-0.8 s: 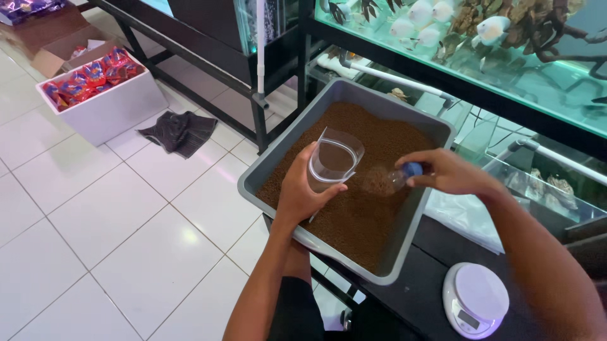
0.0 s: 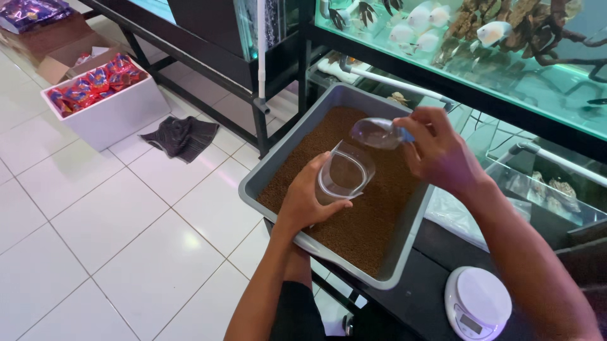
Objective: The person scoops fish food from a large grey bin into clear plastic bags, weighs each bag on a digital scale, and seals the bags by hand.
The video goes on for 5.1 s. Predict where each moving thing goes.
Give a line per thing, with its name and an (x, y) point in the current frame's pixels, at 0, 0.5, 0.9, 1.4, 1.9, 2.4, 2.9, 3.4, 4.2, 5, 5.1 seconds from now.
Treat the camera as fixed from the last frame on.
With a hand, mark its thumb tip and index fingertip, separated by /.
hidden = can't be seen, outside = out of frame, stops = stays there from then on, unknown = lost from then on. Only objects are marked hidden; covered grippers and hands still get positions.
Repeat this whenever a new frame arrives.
clear plastic zip bag: (343, 175) (343, 174) (341, 171) (336, 169) (336, 169) (337, 169) (336, 169) (336, 168) (330, 164) stops
clear bottle scoop with blue cap: (381, 134) (364, 227) (362, 219) (402, 136) (378, 137) (360, 185) (370, 206) (394, 133) (352, 198) (394, 161) (396, 140)
left hand: (354, 206)/(329, 153) (351, 204)/(328, 152) (352, 201)/(326, 150) (346, 194)/(319, 147) (350, 196)/(319, 146) (349, 197)/(320, 147) (348, 196)/(319, 147) (346, 195)/(320, 148) (345, 189)/(311, 142) stops
right hand: (402, 141)/(397, 124) (374, 228)/(372, 224) (374, 223)/(368, 215) (425, 149)/(416, 128) (398, 150)/(391, 131) (374, 186)/(369, 177) (382, 208)/(377, 197) (418, 142)/(406, 122) (373, 200)/(360, 184) (410, 169)/(405, 147) (412, 152)/(408, 128)

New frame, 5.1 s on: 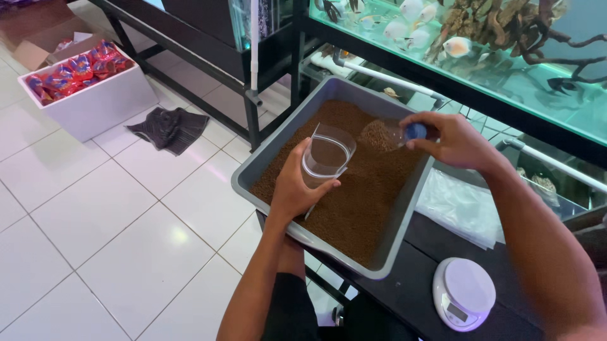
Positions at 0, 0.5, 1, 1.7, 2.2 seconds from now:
clear bottle scoop with blue cap: (391, 134) (358, 127) (347, 213) (387, 159) (350, 143)
right hand: (406, 146)/(403, 123) (379, 139)/(372, 123) (359, 219)/(355, 214) (396, 165)/(391, 145) (375, 151)/(363, 128)

